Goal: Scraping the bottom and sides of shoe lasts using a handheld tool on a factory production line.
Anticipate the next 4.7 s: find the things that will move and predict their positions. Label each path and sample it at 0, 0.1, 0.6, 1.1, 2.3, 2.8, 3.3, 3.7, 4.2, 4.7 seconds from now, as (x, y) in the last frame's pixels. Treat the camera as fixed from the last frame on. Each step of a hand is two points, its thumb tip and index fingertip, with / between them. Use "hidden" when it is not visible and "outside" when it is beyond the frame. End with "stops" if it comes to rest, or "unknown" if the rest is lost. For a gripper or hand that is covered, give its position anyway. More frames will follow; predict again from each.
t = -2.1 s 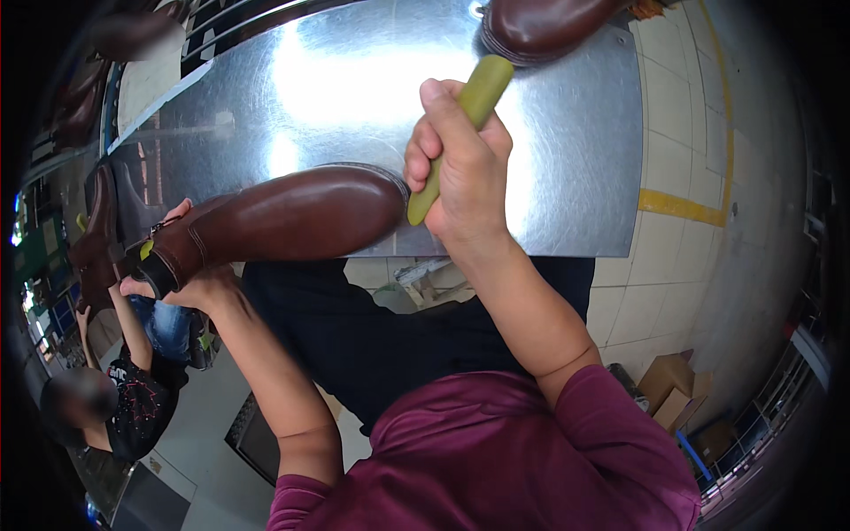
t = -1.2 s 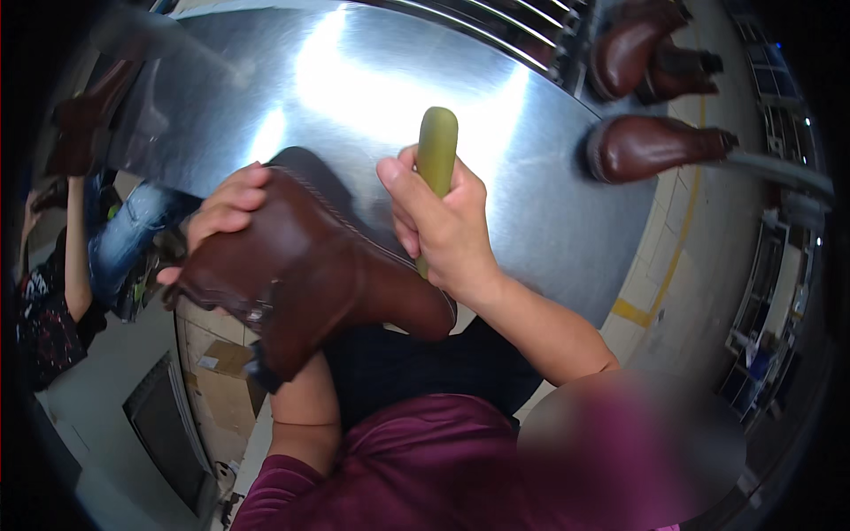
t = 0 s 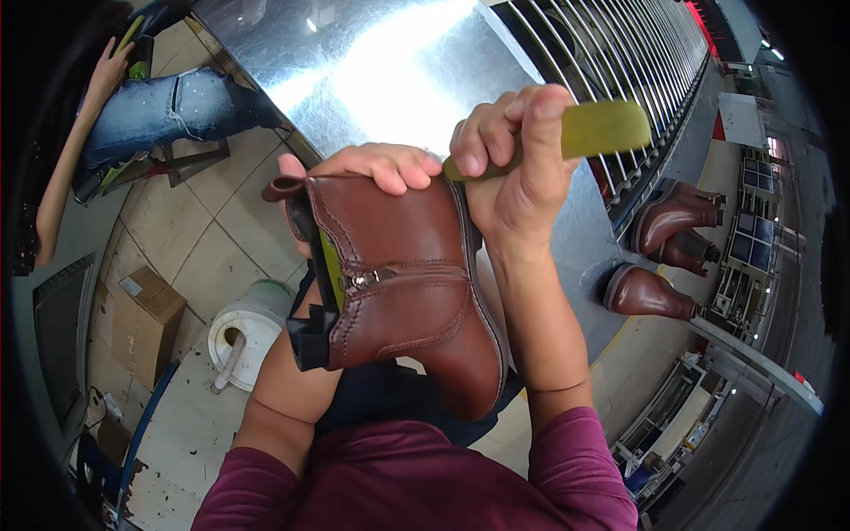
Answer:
olive-green scraping tool: (558, 137) (567, 156) (588, 242) (470, 373) (573, 295) (607, 232) (592, 268) (572, 325) (505, 336) (577, 330)
brown leather ankle boot: (405, 272) (403, 275) (404, 276) (395, 262) (387, 246) (399, 243) (423, 251) (410, 232) (429, 260) (431, 315)
left hand: (274, 157)/(393, 190) (273, 157)/(394, 190) (274, 158)/(392, 186) (353, 132)/(419, 161) (386, 286)/(358, 192) (400, 283)/(370, 190) (418, 292)/(399, 223) (411, 277)/(395, 209) (424, 306)/(419, 256) (412, 362)/(421, 283)
right hand: (563, 96)/(519, 112) (575, 118)/(521, 131) (561, 237)/(531, 247) (462, 375)/(435, 345) (560, 284)/(552, 253) (633, 196)/(588, 196) (601, 228)/(572, 226) (577, 324)/(536, 284) (474, 324)/(464, 311) (597, 309)/(582, 299)

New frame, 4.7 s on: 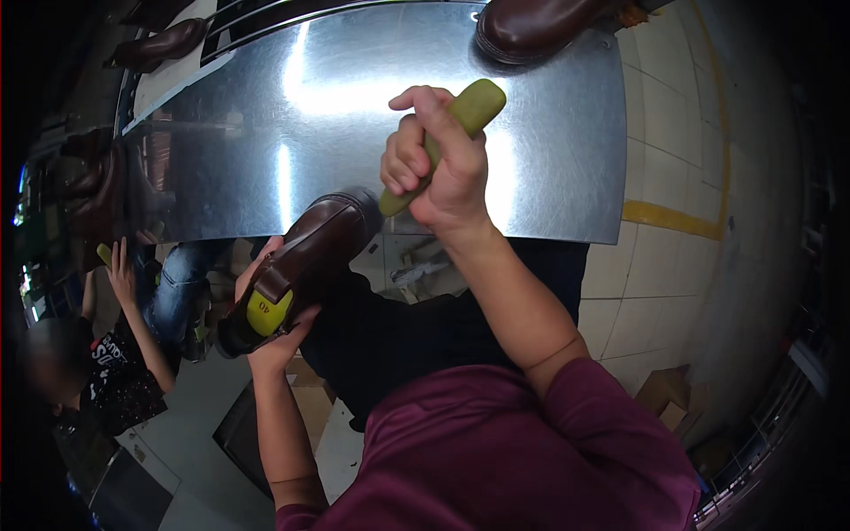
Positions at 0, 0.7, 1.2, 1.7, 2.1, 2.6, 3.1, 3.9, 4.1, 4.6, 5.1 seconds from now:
olive-green scraping tool: (449, 138) (442, 132) (384, 98) (316, 101) (260, 190) (333, 88) (352, 87) (384, 22) (371, 42) (357, 19) (347, 31)
brown leather ankle boot: (305, 263) (347, 307) (384, 307) (397, 308) (383, 277) (336, 260) (341, 241) (334, 129) (317, 131) (232, 219) outside
left hand: (320, 308)/(270, 253) (330, 308)/(291, 263) (312, 288)/(304, 261) (316, 294)/(314, 267) (326, 293)/(315, 259) (344, 293)/(301, 252) (333, 289)/(292, 235) (356, 175)/(287, 124) (449, 187)/(287, 171) (197, 264)/(201, 253) outside
right hand: (429, 93)/(397, 110) (445, 99)/(413, 116) (356, 75)/(346, 98) (298, 92)/(292, 110) (251, 221)/(271, 217) (309, 114)/(320, 119) (329, 113)/(325, 115) (365, 50)/(362, 50) (343, 62)/(349, 66) (331, 47)/(338, 52) (322, 53)/(333, 50)

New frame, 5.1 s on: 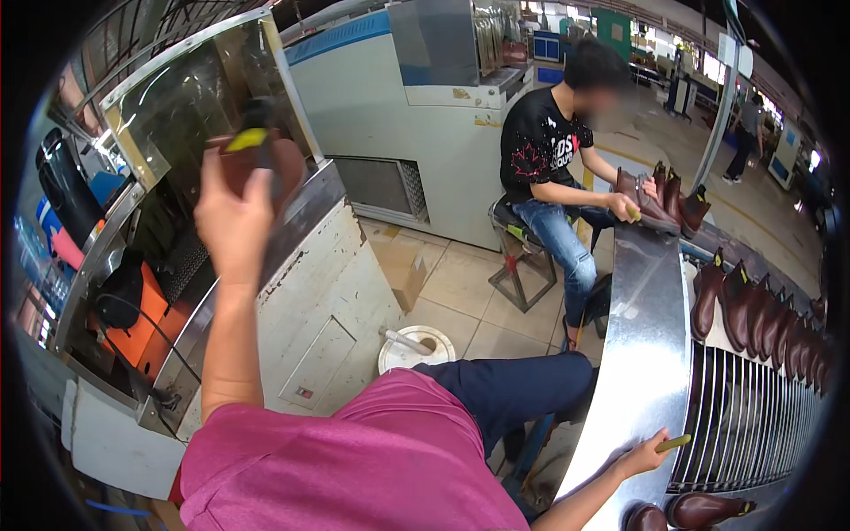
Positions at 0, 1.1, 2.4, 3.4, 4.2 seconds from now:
olive-green scraping tool: (672, 443) (674, 448) (679, 463) hidden (659, 448)
brown leather ankle boot: (252, 166) (188, 184) (213, 213) hidden hidden
brown leather ankle boot: (291, 170) (291, 170) (250, 165) hidden hidden
left hand: (262, 169)/(229, 145) (199, 192)/(166, 196) (251, 155)/(229, 149) (300, 168)/(295, 174) (423, 199)/(421, 189)
right hand: (667, 430)/(665, 433) (672, 432)/(665, 434) (670, 438)/(666, 440) (650, 462)/(653, 460) (654, 432)/(649, 437)

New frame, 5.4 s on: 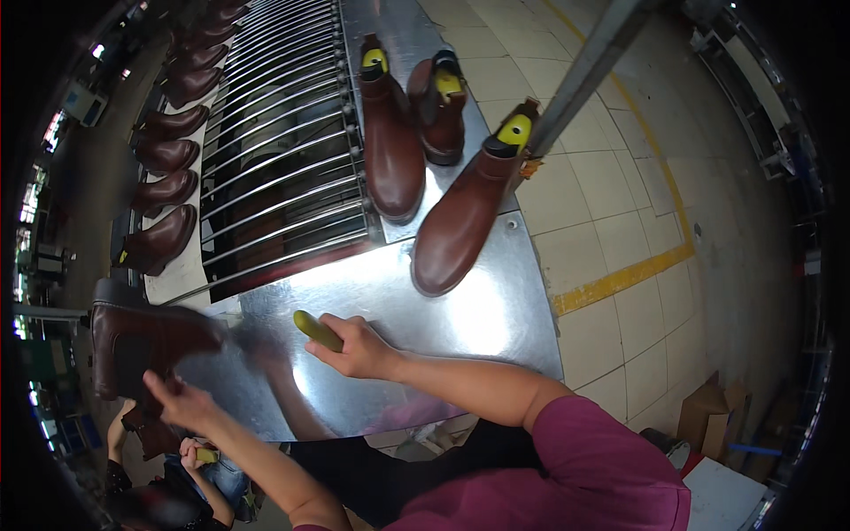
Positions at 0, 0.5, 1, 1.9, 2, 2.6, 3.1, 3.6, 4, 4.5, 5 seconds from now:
olive-green scraping tool: (319, 332) (304, 320) (300, 315) (300, 309) (300, 308) (311, 304) (338, 307) (320, 371) (332, 379) (317, 377) (333, 396)
brown leather ankle boot: (146, 342) (298, 432) (293, 431) (296, 428) (296, 427) (300, 438) (312, 447) (313, 458) (320, 466) (326, 466) (324, 476)
left hand: (149, 376)/(150, 369) (284, 446)/(273, 442) (295, 434)/(258, 420) (288, 422)/(270, 415) (290, 423)/(270, 417) (311, 453)/(288, 440) (337, 471)/(298, 450) (345, 471)/(297, 445) (334, 475)/(304, 456) (332, 469)/(314, 460) (328, 480)/(324, 463)
right hand: (312, 349)/(322, 339) (297, 336)/(312, 329) (296, 336)/(308, 324) (310, 322)/(318, 304) (311, 323)/(317, 303) (314, 319)/(319, 294) (315, 334)/(318, 306) (290, 355)/(284, 351) (315, 345)/(308, 360) (305, 333)/(288, 358) (324, 374)/(316, 394)

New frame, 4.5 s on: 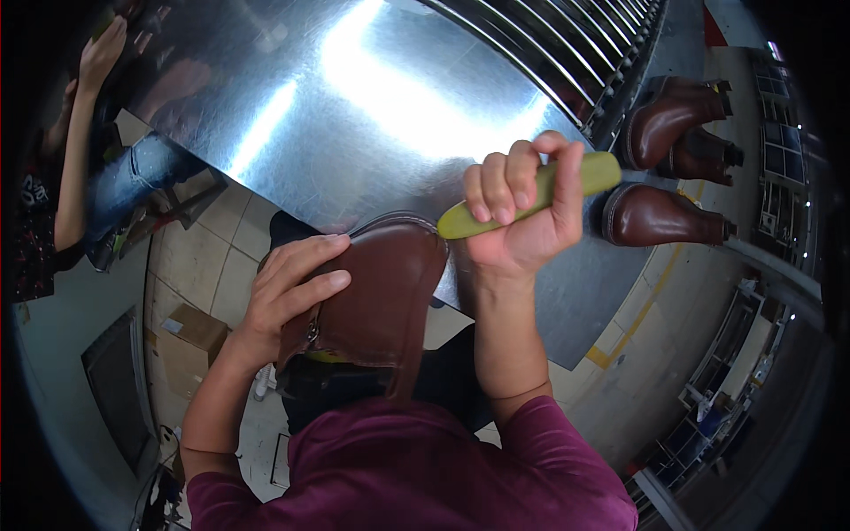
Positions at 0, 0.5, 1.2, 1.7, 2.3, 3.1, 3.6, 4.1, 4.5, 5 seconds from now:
olive-green scraping tool: (531, 194) (564, 242) (573, 278) (541, 223) (576, 260) (527, 158) (597, 275) (578, 295) (587, 272) (586, 288)
brown leather ankle boot: (365, 295) (378, 314) (400, 254) (400, 270) (402, 261) (406, 257) (415, 257) (425, 254) (406, 261) (386, 275)
left hand: (333, 296)/(347, 272) (343, 315)/(391, 294) (371, 242)/(401, 199) (381, 256)/(400, 226) (385, 262)/(404, 209) (386, 250)/(403, 207) (396, 257)/(422, 208) (403, 251)/(421, 190) (381, 248)/(381, 209) (361, 261)/(354, 259)
right hand: (580, 152)/(550, 147) (587, 214)/(542, 216) (579, 248)/(552, 248) (512, 187)/(495, 198) (589, 224)/(561, 226) (494, 140)/(476, 149) (615, 252)/(572, 257) (580, 276)/(548, 288) (603, 247)/(572, 260) (577, 267)/(551, 274)

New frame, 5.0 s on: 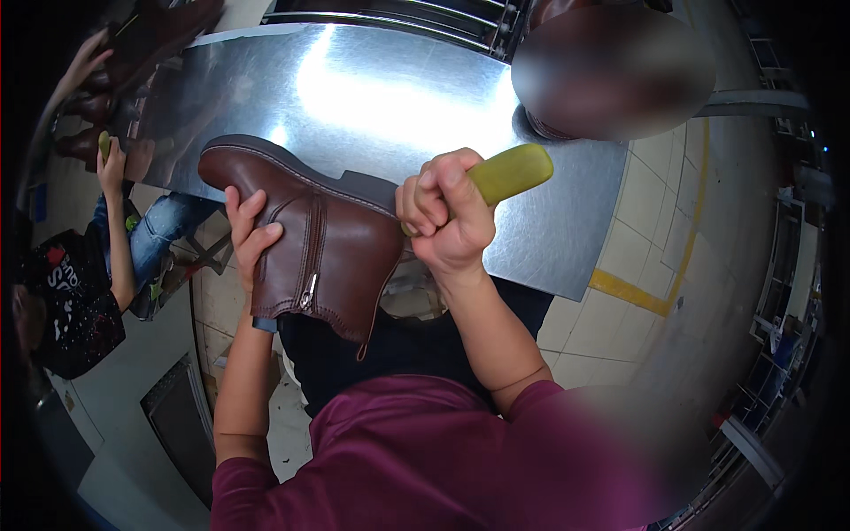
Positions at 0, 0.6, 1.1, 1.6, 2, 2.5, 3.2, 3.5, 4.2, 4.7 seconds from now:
olive-green scraping tool: (483, 185) (482, 172) (486, 153) (532, 177) (511, 172) (495, 165) (533, 160) (540, 177) (337, 174) (320, 61)
brown leather ankle boot: (316, 239) (322, 224) (324, 204) (327, 141) (314, 123) (412, 79) (411, 113) (472, 83) (505, 93) (505, 93)
left hand: (300, 234)/(276, 228) (312, 225)/(284, 190) (316, 214)/(291, 170) (346, 158)/(280, 121) (323, 199)/(252, 149) (398, 153)/(343, 87) (367, 207)/(337, 158) (467, 166)/(421, 96) (276, 125)/(269, 107) (261, 107)/(266, 103)
right hand: (452, 164)/(437, 183) (449, 147)/(441, 170) (468, 123)/(452, 139) (502, 185)/(510, 168) (487, 181)/(499, 161) (476, 176)/(492, 158) (507, 168)/(517, 167) (505, 176)/(503, 185) (317, 192)/(331, 169) (291, 83)/(301, 76)

